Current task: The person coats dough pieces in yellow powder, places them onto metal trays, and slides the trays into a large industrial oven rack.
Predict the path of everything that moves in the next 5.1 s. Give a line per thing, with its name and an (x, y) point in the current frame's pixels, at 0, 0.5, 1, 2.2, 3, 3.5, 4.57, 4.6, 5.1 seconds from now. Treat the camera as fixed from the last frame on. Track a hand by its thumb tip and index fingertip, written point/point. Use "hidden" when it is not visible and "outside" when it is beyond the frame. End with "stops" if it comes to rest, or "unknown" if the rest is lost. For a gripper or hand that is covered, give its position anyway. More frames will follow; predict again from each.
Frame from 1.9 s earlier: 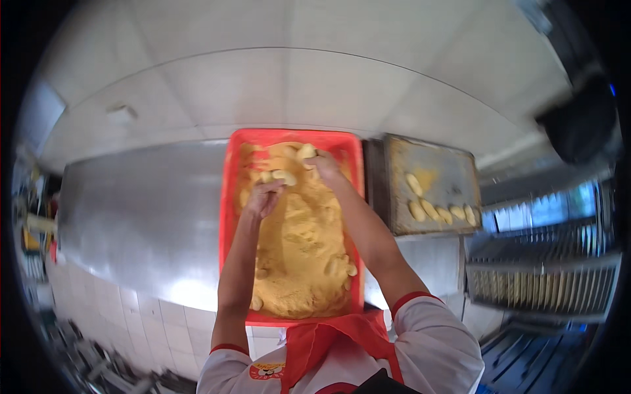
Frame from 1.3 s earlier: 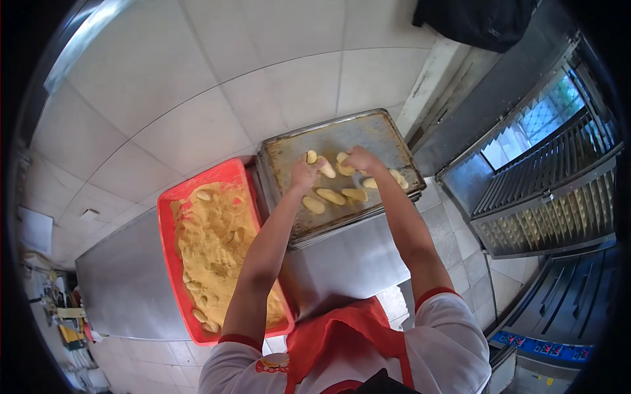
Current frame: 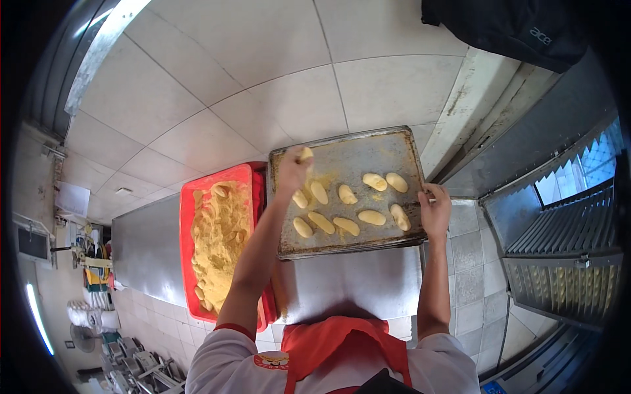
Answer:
metal baking tray: (347, 192) (347, 192) (347, 192) (347, 192) (347, 192) (347, 192) (356, 189) (362, 188) (350, 238)
oval dough piece: (305, 155) (289, 165) stops
oval dough piece: hidden hidden hidden (224, 268) (341, 163) stops
oval dough piece: hidden hidden hidden (209, 269) (319, 140) (311, 163) (310, 172) stops
oval dough piece: hidden hidden hidden (252, 273) (359, 155) (364, 158) stops
oval dough piece: hidden hidden (243, 234) (257, 269) (334, 197) (384, 150) (396, 151) stops
left hand: (317, 159)/(308, 150) (246, 210)/(237, 199) (216, 260)/(214, 255) (227, 263)/(229, 259) (333, 143)/(327, 139) (314, 170)/(312, 156) (343, 283)/(343, 276) (347, 284)/(348, 277) (331, 278)/(334, 268)
right hand: (424, 195)/(426, 186) (307, 234)/(306, 223) (246, 235)/(247, 226) (255, 275)/(257, 262) (358, 154)/(361, 145) (387, 150)/(391, 147) (437, 194)/(444, 194) (441, 195)/(448, 194) (428, 261)/(428, 264)

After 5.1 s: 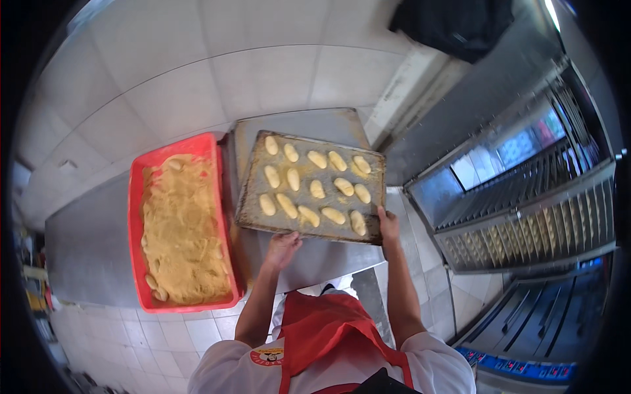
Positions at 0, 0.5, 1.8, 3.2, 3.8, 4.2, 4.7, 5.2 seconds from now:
metal baking tray: (313, 187) (409, 213) (414, 221) (451, 185) stops
left hand: (295, 235)/(295, 227) (374, 250)/(373, 235) (388, 232)/(385, 229) (435, 224)/(435, 226) (430, 239)/(425, 235) (349, 297)/(336, 278) (163, 291)/(157, 280) (159, 241)/(153, 238)
right hand: (378, 207)/(378, 213) (441, 255)/(439, 263) (447, 280)/(445, 284) (441, 292)/(440, 295) (442, 267)/(441, 262) (416, 245)/(406, 242) (249, 257)/(236, 261) (218, 231)/(218, 229)

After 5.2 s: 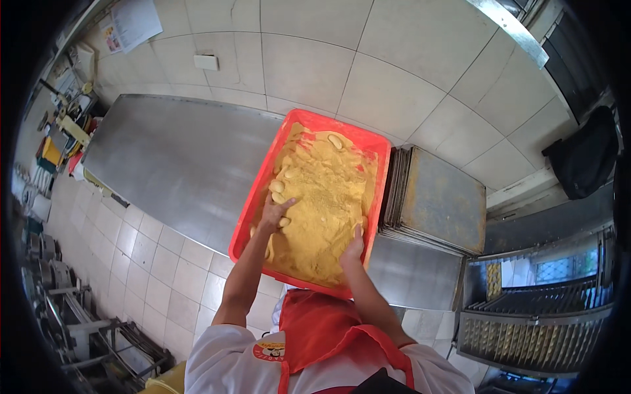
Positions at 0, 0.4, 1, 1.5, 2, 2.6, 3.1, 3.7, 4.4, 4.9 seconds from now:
handful of dough pieces: hidden (308, 180) (319, 161) (306, 197) (397, 200) (432, 205) (457, 228) (456, 231) (461, 227) (461, 227)
handful of dough pieces: hidden (339, 184) (341, 168) (335, 180) (412, 203) (448, 220) (464, 226) (465, 232) (471, 231) (471, 231)
left hand: (295, 200)/(278, 190) (307, 193)/(305, 182) (328, 173)/(326, 157) (311, 207)/(309, 196) (402, 197)/(399, 192) (435, 213)/(429, 208) (462, 220)/(460, 214) (450, 229)/(453, 224) (339, 158)/(322, 144) (323, 191)/(307, 172)
right hand: (356, 224)/(349, 221) (335, 191)/(334, 185) (343, 175)/(344, 168) (341, 185)/(344, 173) (408, 202)/(406, 196) (448, 222)/(449, 218) (467, 224)/(466, 220) (466, 230)/(466, 230) (434, 214)/(438, 206) (330, 179)/(332, 185)

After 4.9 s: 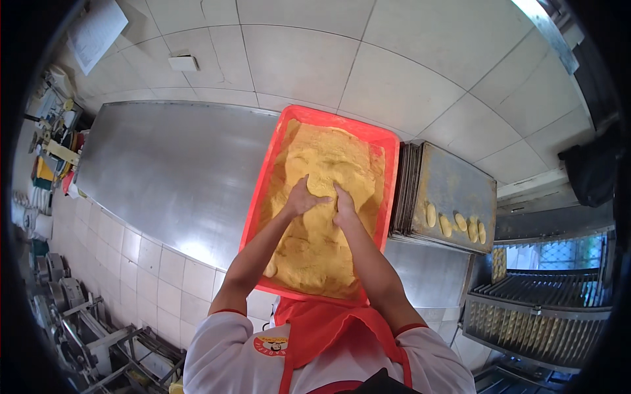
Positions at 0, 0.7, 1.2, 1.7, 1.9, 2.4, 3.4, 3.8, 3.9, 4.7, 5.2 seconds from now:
handful of dough pieces: hidden (301, 169) (301, 167) (300, 191) (328, 203) (431, 188) (478, 209) (438, 163) (427, 161) (440, 165) (440, 165)
handful of dough pieces: hidden (330, 175) (318, 142) (317, 177) (347, 185) (448, 193) (482, 208) (487, 212) stops
left hand: (331, 199)/(311, 175) (298, 173)/(296, 163) (307, 176)/(302, 166) (309, 191)/(307, 185) (333, 198)/(335, 188) (433, 192)/(426, 181) (466, 211)/(471, 206) (436, 161)/(432, 153) (423, 157)/(417, 149) (422, 185)/(414, 181) (327, 213)/(315, 199)
right hand: (338, 183)/(340, 186) (327, 180)/(332, 167) (322, 143)/(327, 139) (314, 183)/(313, 174) (343, 193)/(342, 183) (452, 198)/(452, 192) (482, 210)/(482, 207) (490, 218)/(492, 215) (491, 224)/(492, 221) (482, 234)/(484, 233) (429, 181)/(429, 179)

